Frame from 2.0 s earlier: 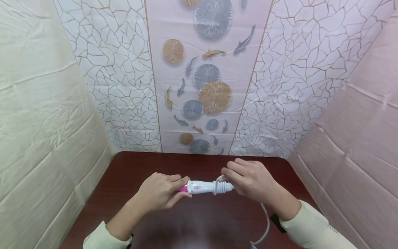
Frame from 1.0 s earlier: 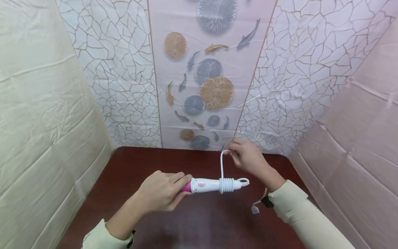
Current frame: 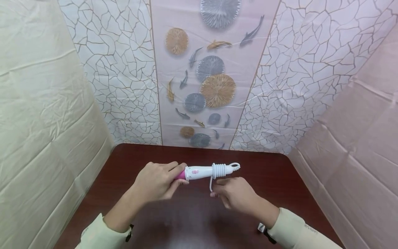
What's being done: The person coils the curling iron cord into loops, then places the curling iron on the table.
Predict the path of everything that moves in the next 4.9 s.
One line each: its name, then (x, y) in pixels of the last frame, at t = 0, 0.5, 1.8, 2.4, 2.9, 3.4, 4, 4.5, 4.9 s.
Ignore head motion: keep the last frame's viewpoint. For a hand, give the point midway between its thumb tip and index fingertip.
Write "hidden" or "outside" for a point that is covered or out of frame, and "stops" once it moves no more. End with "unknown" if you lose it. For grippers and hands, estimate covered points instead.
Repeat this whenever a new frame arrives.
white and pink curling iron with cord: (197, 172) (197, 173) (205, 186) (206, 182) (202, 174) (199, 172) (205, 183) (208, 190) (214, 201)
left hand: (189, 174) (189, 174) (198, 187) (199, 183) (193, 175) (189, 172) (197, 184) (201, 191) (206, 199)
right hand: (219, 193) (222, 204) (232, 155) (235, 152) (224, 182) (220, 201) (228, 176) (232, 161) (242, 143)

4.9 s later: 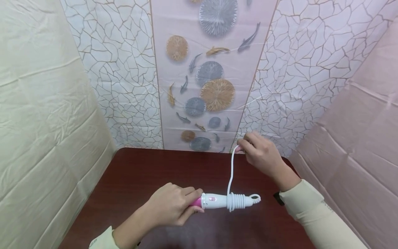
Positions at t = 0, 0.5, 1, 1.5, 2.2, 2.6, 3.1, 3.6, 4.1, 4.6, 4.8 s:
white and pink curling iron with cord: (213, 201) (208, 189) (202, 180) (201, 176) (205, 187) (210, 197) (210, 197) (209, 197) (204, 183) (202, 178) (202, 180)
left hand: (206, 200) (201, 188) (196, 180) (194, 178) (199, 189) (203, 196) (203, 197) (203, 196) (198, 183) stops
right hand: (240, 145) (232, 165) (220, 196) (219, 208) (224, 176) (226, 171) (231, 161) (231, 164) (220, 188) (218, 201) (219, 193)

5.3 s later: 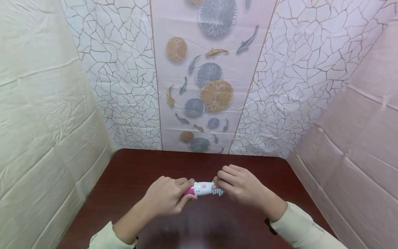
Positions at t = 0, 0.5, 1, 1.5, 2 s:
white and pink curling iron with cord: (205, 188) (207, 195) (207, 198) (207, 196) (205, 203)
left hand: (198, 189) (201, 193) (202, 194) stops
right hand: (218, 181) (218, 185) (216, 193) (215, 192) (213, 199)

